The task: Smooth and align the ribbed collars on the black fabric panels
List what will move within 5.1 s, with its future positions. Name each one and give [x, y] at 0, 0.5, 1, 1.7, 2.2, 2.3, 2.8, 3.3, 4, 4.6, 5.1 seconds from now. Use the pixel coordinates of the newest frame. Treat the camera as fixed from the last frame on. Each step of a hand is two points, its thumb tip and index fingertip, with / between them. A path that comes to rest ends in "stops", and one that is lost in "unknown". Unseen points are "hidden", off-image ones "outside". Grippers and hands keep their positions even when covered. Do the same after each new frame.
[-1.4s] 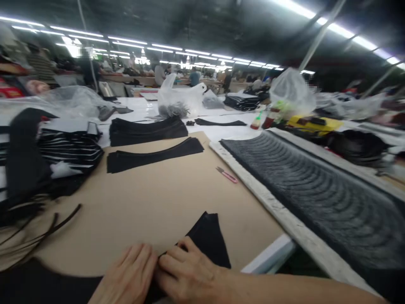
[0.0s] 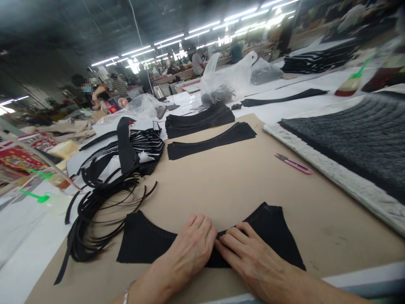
left hand: [203, 236]/[211, 240] [197, 218]/[200, 226] [201, 267]/[210, 246] [201, 270]/[209, 245] [200, 245]/[209, 246] [202, 241]/[209, 245] [204, 241]/[210, 244] [199, 243]/[208, 243] [200, 272]/[207, 249] stops
right hand: [229, 255]/[217, 249] [232, 255]/[214, 245] [219, 238]/[215, 238] [214, 229]/[214, 237] [225, 251]/[212, 250] [226, 254]/[213, 251] [227, 256]/[218, 255] [228, 256]/[216, 252] [219, 244]/[211, 233] [217, 243]/[210, 242] [219, 241]/[212, 243]

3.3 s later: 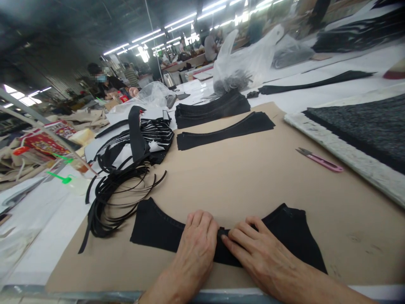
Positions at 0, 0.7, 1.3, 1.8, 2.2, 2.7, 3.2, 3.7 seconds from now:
black fabric panel with ribbed collar: [221, 247] [220, 247] [218, 248] [218, 248] [218, 249] [216, 251] [215, 252] [213, 253]
left hand: [207, 233]/[217, 235] [208, 261]/[216, 240] [206, 261]/[215, 241] [206, 260]/[215, 238] [207, 262]/[215, 239] [206, 261]/[214, 245] [205, 260]/[214, 244] [204, 257]/[212, 242]
right hand: [237, 250]/[225, 244] [229, 237]/[220, 226] [225, 236]/[218, 235] [228, 235]/[221, 235] [233, 246]/[220, 242] [235, 234]/[212, 232] [235, 238]/[210, 234] [238, 240]/[211, 235]

